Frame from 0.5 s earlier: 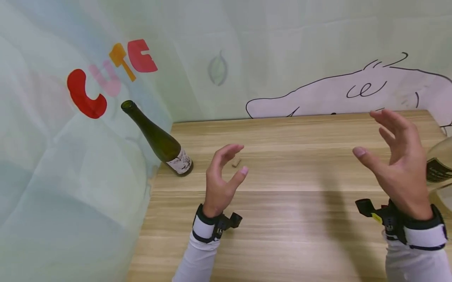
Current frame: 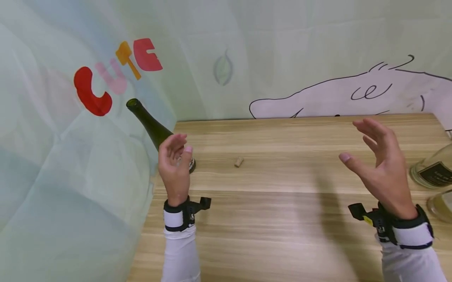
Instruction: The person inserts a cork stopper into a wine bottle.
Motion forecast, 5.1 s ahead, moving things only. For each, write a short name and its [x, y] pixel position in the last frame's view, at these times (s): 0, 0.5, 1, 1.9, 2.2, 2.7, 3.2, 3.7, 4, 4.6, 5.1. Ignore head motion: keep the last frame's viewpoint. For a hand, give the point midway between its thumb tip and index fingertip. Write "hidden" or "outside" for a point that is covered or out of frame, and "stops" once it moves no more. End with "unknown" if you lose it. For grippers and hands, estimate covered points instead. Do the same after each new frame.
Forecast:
green glass wine bottle: [162, 137] [162, 137] [167, 140] [170, 141] [187, 144] [236, 164] [269, 182] [284, 187] stops
left hand: [177, 142] [146, 136] [156, 128] [160, 129] [179, 132] [232, 153] [269, 175] [284, 183] [285, 182] [262, 174] [230, 167]

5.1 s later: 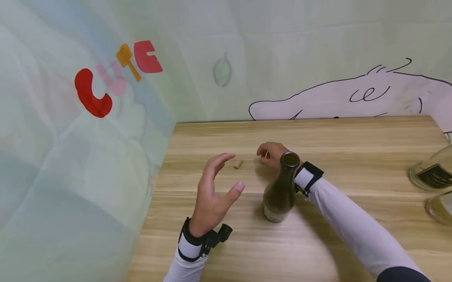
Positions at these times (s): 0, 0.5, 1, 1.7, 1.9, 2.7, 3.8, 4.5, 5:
tan cork stopper: [238, 164] [238, 164] [238, 164] [263, 152] [271, 153] [321, 138] [297, 154] stops
left hand: [229, 168] [237, 174] [236, 173] [244, 170] [246, 166] [248, 161] [251, 165] [253, 164] [261, 168]
right hand: [250, 157] [234, 156] [232, 162] [255, 151] [263, 152] [311, 135] [287, 148] [284, 154] [297, 141]

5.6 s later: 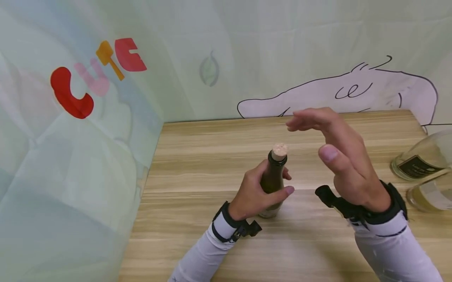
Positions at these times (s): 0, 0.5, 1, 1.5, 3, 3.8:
right hand: [297, 128] [273, 136] [266, 152] [271, 158] [267, 160] unknown

